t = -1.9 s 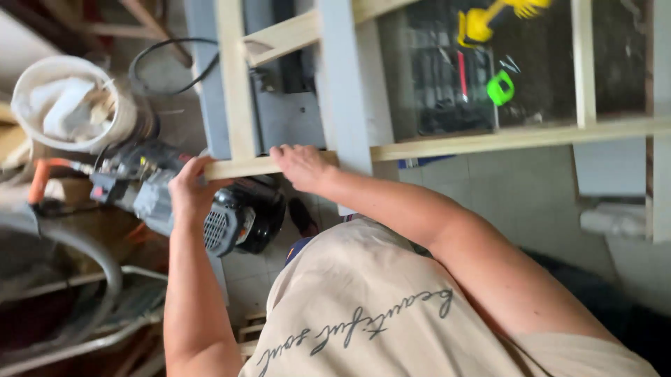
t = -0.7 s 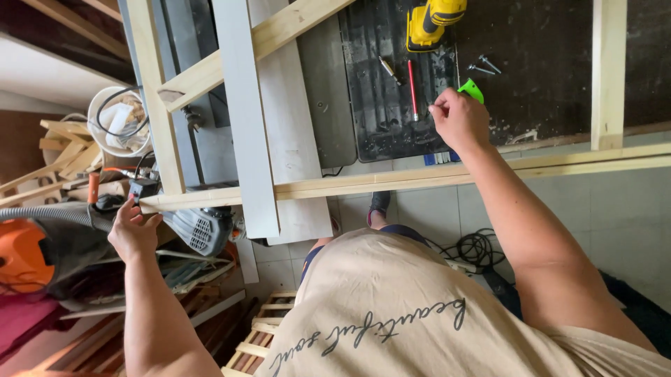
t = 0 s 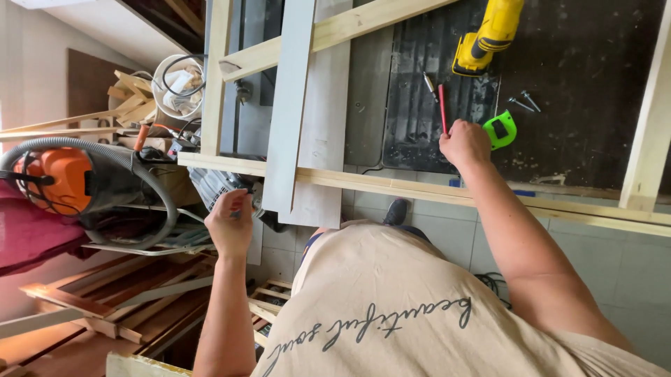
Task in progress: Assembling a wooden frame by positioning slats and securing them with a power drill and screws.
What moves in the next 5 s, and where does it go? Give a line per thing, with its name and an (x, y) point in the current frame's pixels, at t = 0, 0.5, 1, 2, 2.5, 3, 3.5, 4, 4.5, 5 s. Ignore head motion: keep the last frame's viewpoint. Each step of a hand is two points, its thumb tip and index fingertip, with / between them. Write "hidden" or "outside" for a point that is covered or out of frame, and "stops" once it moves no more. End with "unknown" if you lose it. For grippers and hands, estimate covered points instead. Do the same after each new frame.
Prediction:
yellow cordless drill: (488, 37) (488, 37) (488, 37) (502, 3) (463, 34) (331, 182) (278, 239) (209, 295) (218, 275) (212, 252)
red pencil: (442, 110) (363, 162) (320, 194) (387, 96) (364, 98) (364, 98) (364, 98) hidden hidden hidden
long wooden slat: (414, 193) (414, 193) (414, 193) (414, 193) (414, 193) (414, 193) (414, 193) (414, 193) (331, 183) (353, 177)
left hand: (247, 197)/(245, 191) (364, 191)/(376, 170) (333, 200)/(333, 203) (383, 121)/(391, 112) (458, 107)/(426, 41) (346, 202)/(340, 186) (276, 263)/(273, 256) (205, 313)/(203, 310) (220, 286)/(218, 284) (209, 255)/(207, 249)
right hand: (441, 137)/(449, 138) (388, 195)/(382, 192) (404, 174)/(403, 169) (465, 36)/(475, 15) (423, 78)/(429, 64) (354, 171)/(327, 137) (295, 240)/(261, 224) (224, 236)/(204, 206) (240, 179)/(247, 144) (260, 170)/(265, 158)

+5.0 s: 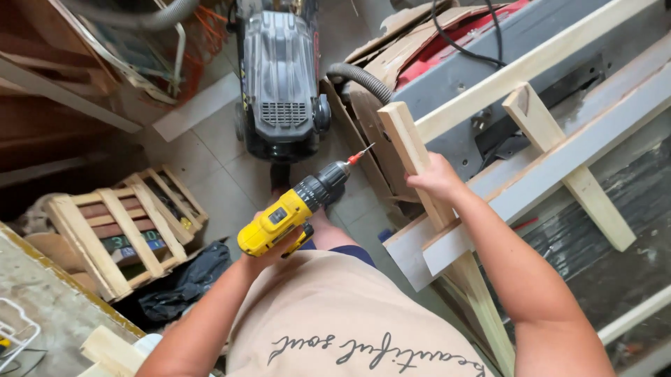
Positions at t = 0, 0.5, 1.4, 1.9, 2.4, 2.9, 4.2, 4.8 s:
yellow cordless drill: (289, 212) (290, 177) (313, 178) (318, 179) stops
long wooden slat: (469, 278) (489, 306) (502, 282) (504, 280) (502, 279) (493, 276) (504, 280) (507, 285)
left hand: (304, 227)/(300, 213) (297, 195)/(300, 195) (324, 200)/(325, 182) (328, 201)/(329, 179) stops
right hand: (405, 184)/(409, 170) (415, 184)/(410, 178) (432, 188)/(425, 173) (434, 177)/(432, 165) (431, 171)/(431, 160) (420, 159)/(420, 143) (441, 166)/(436, 145) (437, 169)/(436, 158)

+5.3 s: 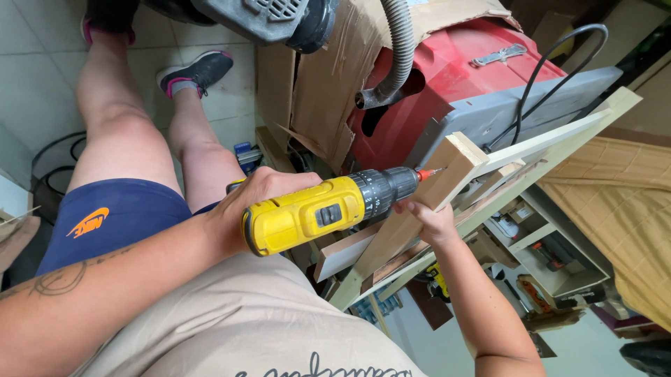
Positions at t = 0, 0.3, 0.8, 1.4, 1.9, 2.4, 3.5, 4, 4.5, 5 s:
yellow cordless drill: (330, 207) (325, 208) (326, 206) (321, 201) (293, 194) (275, 212) (270, 209) (272, 209) (274, 201) (283, 199)
long wooden slat: (364, 268) (370, 267) (372, 266) (383, 266) (401, 249) (406, 241) (395, 241) stops
left hand: (310, 235)/(323, 208) (303, 244)/(310, 216) (312, 249)/(319, 216) (325, 250)/(334, 213) (296, 234)/(299, 193) (285, 244)/(281, 200) (277, 241)/(259, 192) (281, 238)/(266, 194) (286, 237)/(272, 198) (295, 236)/(284, 203)
right hand: (406, 205)/(406, 196) (400, 203)/(398, 195) (403, 202)/(404, 182) (402, 200)/(402, 188) (400, 203)/(399, 187) (405, 203)/(402, 201) (393, 208)/(394, 202) (393, 208)/(393, 204) (396, 205)/(396, 200) (391, 209)/(389, 206)

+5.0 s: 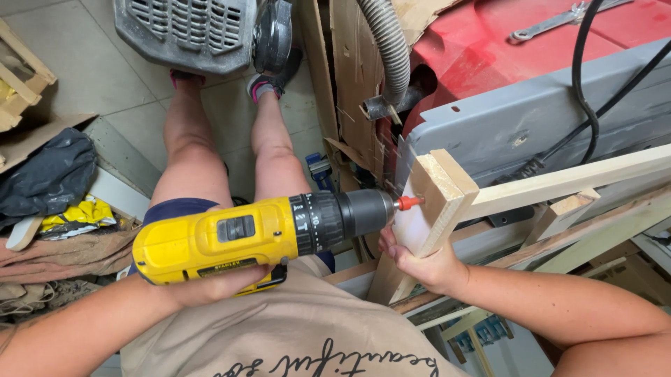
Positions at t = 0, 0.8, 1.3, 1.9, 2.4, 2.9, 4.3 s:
yellow cordless drill: (260, 230) (233, 244) (149, 268) (142, 277) (118, 298) outside (306, 287)
long wooden slat: (388, 287) (388, 292) (393, 294) (396, 331) (389, 345) (390, 352) (377, 364)
left hand: (268, 271)/(265, 233) (244, 276)/(242, 242) (196, 295)/(198, 297) (200, 304)/(208, 278) (189, 312)/(165, 287) outside (305, 301)/(312, 274)
right hand: (386, 247)/(384, 242) (383, 252)/(386, 236) (371, 249)/(381, 250) (381, 230)/(381, 221) (388, 227)/(391, 217) (392, 239)/(414, 196) outside/(329, 372)

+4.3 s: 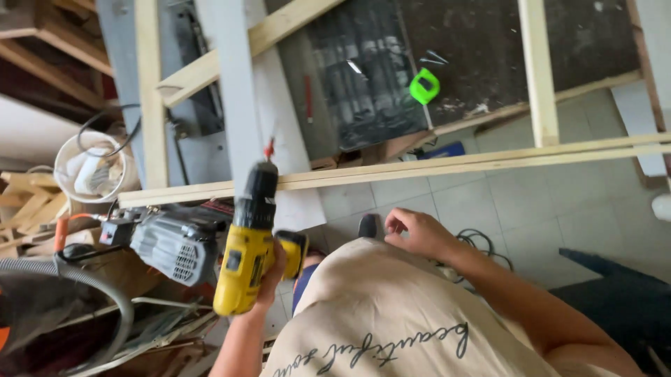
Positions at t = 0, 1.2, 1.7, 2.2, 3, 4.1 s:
yellow cordless drill: (252, 246) hidden hidden hidden hidden (522, 177)
right hand: (385, 242)/(390, 233) (446, 295)/(453, 289) (494, 349)/(503, 349) outside outside outside

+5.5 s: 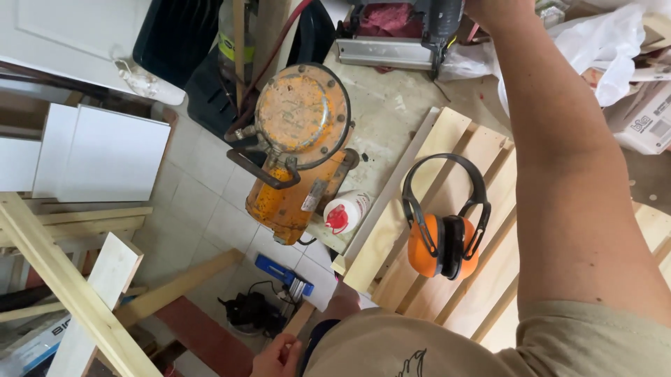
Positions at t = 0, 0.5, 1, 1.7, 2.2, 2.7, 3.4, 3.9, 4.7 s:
clear jar with red lid: hidden hidden outside outside (501, 134) (544, 361) outside outside outside
left hand: (299, 340)/(296, 347) (288, 317)/(288, 313) (447, 15)/outside (440, 21)/outside unknown

